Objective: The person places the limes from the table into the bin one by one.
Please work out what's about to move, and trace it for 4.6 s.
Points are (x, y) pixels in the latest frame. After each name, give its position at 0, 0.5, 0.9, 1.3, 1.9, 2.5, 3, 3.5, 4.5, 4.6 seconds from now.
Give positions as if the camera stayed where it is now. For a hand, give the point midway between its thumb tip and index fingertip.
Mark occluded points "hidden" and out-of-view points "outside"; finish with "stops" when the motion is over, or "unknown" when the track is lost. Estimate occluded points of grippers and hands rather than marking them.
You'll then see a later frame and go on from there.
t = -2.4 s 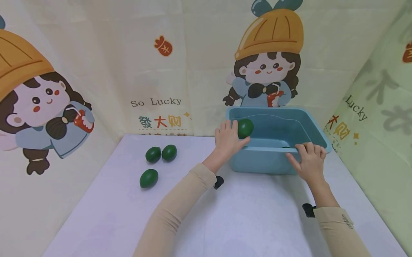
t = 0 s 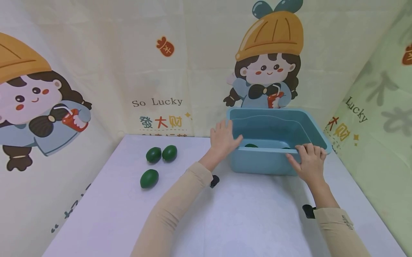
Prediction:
left hand: (237, 129) (229, 131) (219, 133) (212, 138) (195, 143) (180, 150) (171, 154) (162, 159) (149, 170) (148, 171)

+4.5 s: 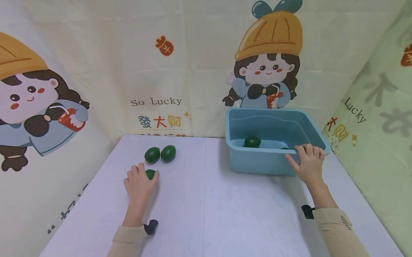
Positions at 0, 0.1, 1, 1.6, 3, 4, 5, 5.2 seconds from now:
left hand: (147, 170) (146, 171) (143, 181) (142, 184) (142, 185) (144, 183) (147, 177) (148, 175)

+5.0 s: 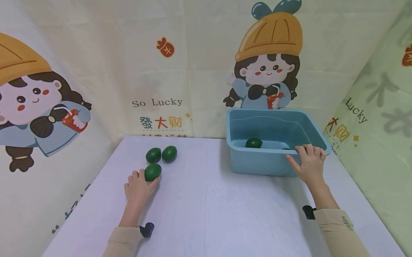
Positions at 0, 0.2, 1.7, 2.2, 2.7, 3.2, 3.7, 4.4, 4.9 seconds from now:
green lime: (153, 172) (153, 171) (166, 158) (170, 154) (177, 151) (186, 144) (191, 137) (198, 133) (205, 129)
left hand: (149, 177) (150, 175) (162, 163) (166, 158) (174, 155) (183, 147) (189, 140) (196, 137) (203, 133)

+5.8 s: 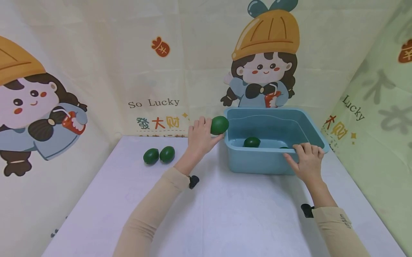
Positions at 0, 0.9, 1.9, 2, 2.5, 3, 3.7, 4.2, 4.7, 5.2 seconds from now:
green lime: (219, 126) (230, 124) (240, 125) (240, 126) (243, 127) (245, 128) (247, 130) (243, 136) (239, 141) (235, 146)
left hand: (216, 129) (228, 127) (238, 128) (238, 128) (242, 130) (244, 129) (247, 128) (244, 127) (238, 126) (232, 126)

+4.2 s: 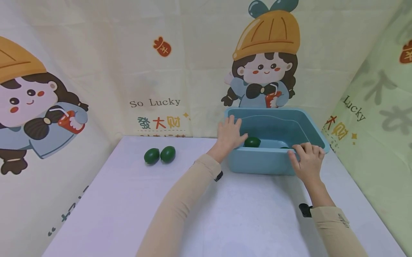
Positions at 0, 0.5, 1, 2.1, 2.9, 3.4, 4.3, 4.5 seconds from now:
green lime: (243, 135) (239, 140) (235, 146) stops
left hand: (244, 127) (239, 126) (233, 125) (214, 128) (194, 130) (179, 130) (159, 135) (155, 138)

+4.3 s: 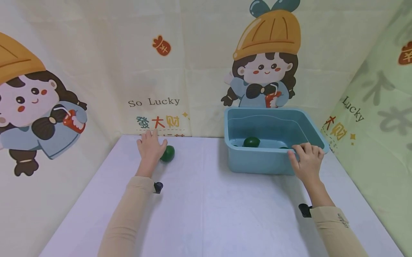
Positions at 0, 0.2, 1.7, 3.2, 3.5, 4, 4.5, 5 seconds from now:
left hand: (159, 135) (154, 138) (148, 155) (146, 159) (146, 159) (146, 160) (143, 160) (147, 155)

